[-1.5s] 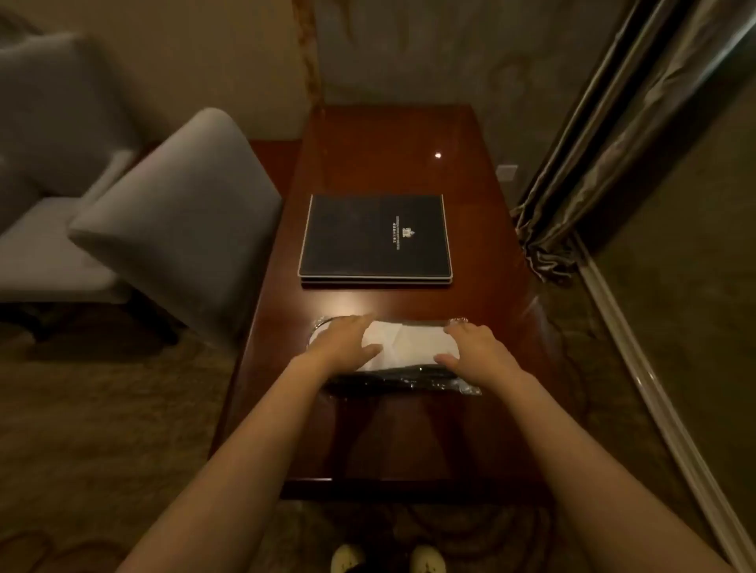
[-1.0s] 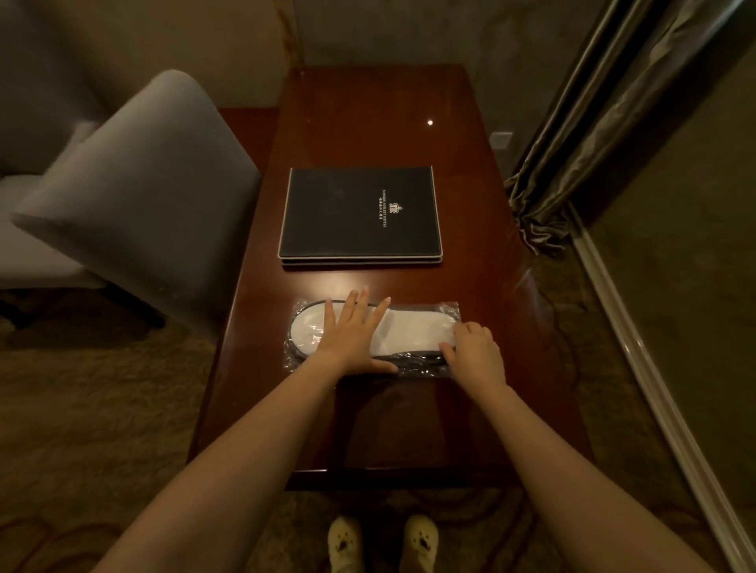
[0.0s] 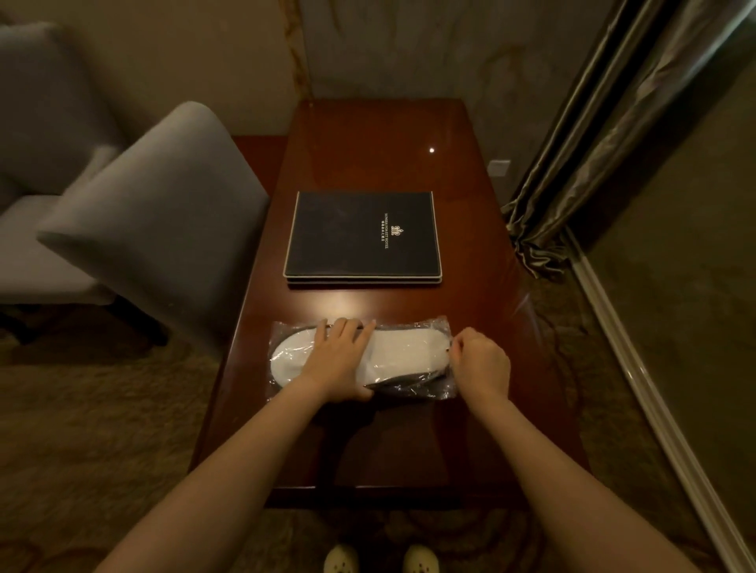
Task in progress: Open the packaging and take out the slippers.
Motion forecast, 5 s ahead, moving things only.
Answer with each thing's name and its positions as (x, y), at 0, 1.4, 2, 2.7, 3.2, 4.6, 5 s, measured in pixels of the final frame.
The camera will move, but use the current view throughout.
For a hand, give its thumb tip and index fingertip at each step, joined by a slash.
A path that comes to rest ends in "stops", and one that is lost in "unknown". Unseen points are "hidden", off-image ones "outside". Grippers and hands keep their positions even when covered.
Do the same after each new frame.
stacked pair of white slippers: (366, 356) (322, 281) (376, 259) (396, 267) (489, 200) (474, 318) (474, 318)
clear plastic wrapper: (366, 357) (320, 279) (342, 264) (334, 266) (337, 231) (354, 270) (354, 270)
left hand: (375, 391)/(374, 317) (338, 326)/(319, 223) (320, 325)/(313, 216) (318, 312)/(318, 224) (331, 261)/(326, 217) (391, 351)/(378, 293) (375, 397)/(383, 323)
right hand: (458, 338)/(457, 344) (417, 245)/(413, 221) (488, 211)/(476, 202) (447, 306)/(417, 210) (531, 255)/(527, 180) (433, 342)/(457, 301) (411, 362)/(421, 337)

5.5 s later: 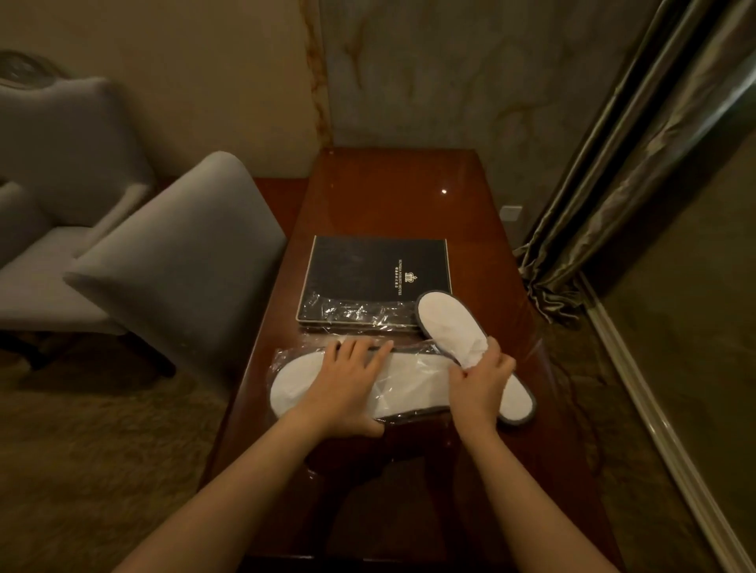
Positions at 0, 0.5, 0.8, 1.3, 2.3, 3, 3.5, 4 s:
white slipper with grey trim: (376, 384) (357, 348) (362, 335) (363, 330) (403, 342) (408, 357) (472, 340) (470, 313)
clear plastic wrapper: (376, 382) (359, 344) (375, 331) (373, 325) (388, 338) (373, 355) (349, 336) (349, 385)
left hand: (386, 424)/(391, 336) (370, 391)/(371, 296) (360, 389)/(362, 280) (364, 383)/(363, 277) (369, 408)/(368, 287) (362, 409)/(379, 300) (350, 392)/(350, 308) (365, 427)/(341, 350)
right hand: (458, 364)/(492, 338) (462, 307)/(462, 314) (494, 282)/(482, 292) (488, 302)/(488, 286) (489, 299)/(489, 285) (466, 409)/(439, 307) (531, 387)/(510, 300) (506, 376)/(519, 307)

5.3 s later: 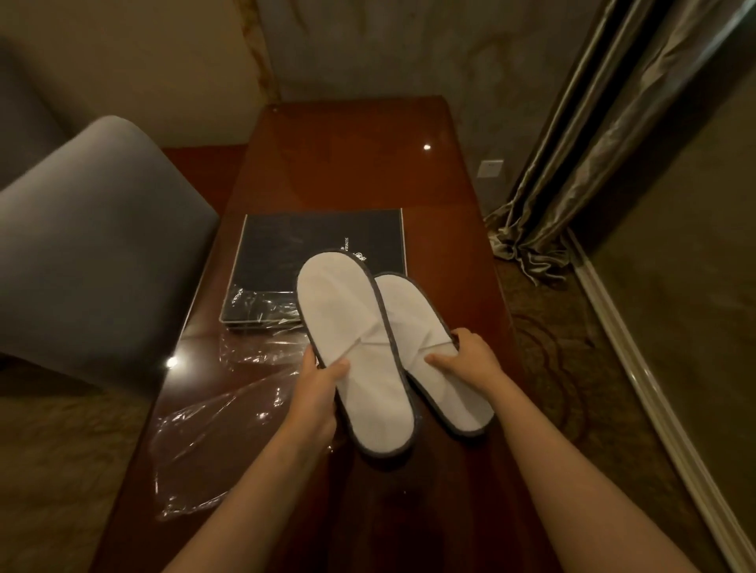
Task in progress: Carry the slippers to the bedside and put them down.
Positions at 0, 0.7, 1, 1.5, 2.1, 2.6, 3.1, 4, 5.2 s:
stacked pair of white slippers: (429, 352) (406, 317) (168, 393) outside outside outside outside outside outside
white slipper with grey trim: (356, 352) (305, 353) (23, 494) outside outside outside outside outside outside
left hand: (348, 361)/(333, 332) (291, 361)/(273, 325) outside outside outside outside outside outside outside
right hand: (425, 354)/(451, 331) (408, 313)/(419, 287) (145, 409)/(183, 348) outside outside outside outside outside outside

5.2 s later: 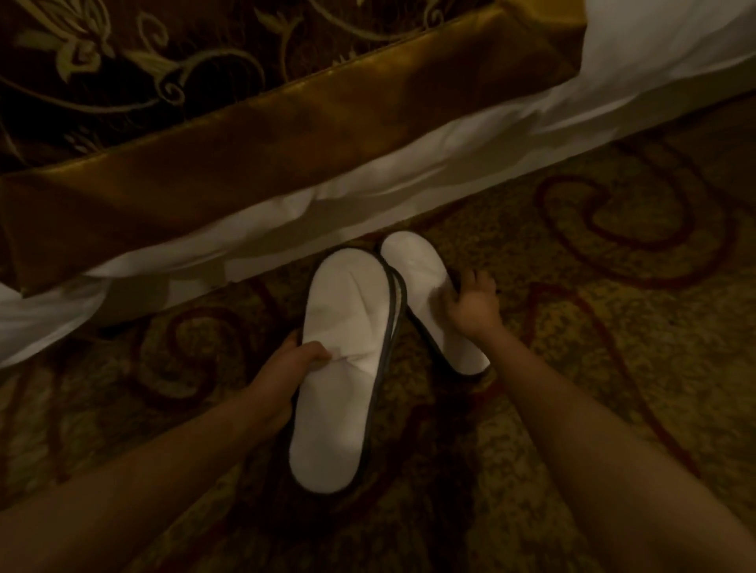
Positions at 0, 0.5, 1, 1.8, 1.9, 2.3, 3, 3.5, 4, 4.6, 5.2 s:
stacked pair of white slippers: (433, 302) (463, 152) hidden hidden hidden hidden hidden hidden hidden hidden hidden
white slipper with grey trim: (343, 366) (509, 267) hidden hidden hidden hidden hidden outside outside outside outside
left hand: (327, 350)/(322, 326) (475, 212)/(429, 196) unknown
right hand: (442, 285)/(462, 273) (569, 133)/(545, 146) unknown

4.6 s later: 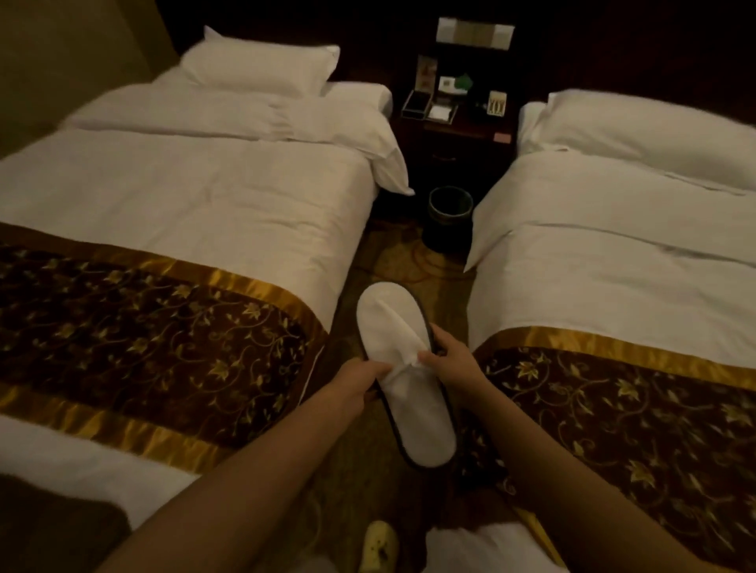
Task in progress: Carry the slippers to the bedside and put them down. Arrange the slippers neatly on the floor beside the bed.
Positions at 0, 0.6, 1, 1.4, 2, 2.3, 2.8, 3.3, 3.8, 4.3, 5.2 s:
white slipper with grey trim: (405, 372) (419, 289) (414, 340) (424, 357) (437, 335) (437, 336) (438, 336) (438, 336) (438, 336) (438, 335) (439, 325)
left hand: (393, 368)/(388, 363) (418, 297)/(413, 297) (413, 347)/(410, 348) (401, 347)/(393, 342) (410, 366)/(419, 343) (406, 360)/(419, 344) (412, 343)/(411, 339) (407, 359)/(408, 350) (409, 345)/(407, 340) (413, 334)/(413, 324) (416, 324)/(414, 319)
right hand: (418, 349)/(423, 321) (415, 308)/(439, 277) (415, 359)/(429, 333) (431, 374)/(434, 346) (441, 348)/(444, 325) (439, 350)/(443, 326) (445, 352)/(446, 353) (447, 369)/(450, 367) (462, 357)/(460, 358) (461, 345)/(469, 340) (442, 335)/(448, 337)

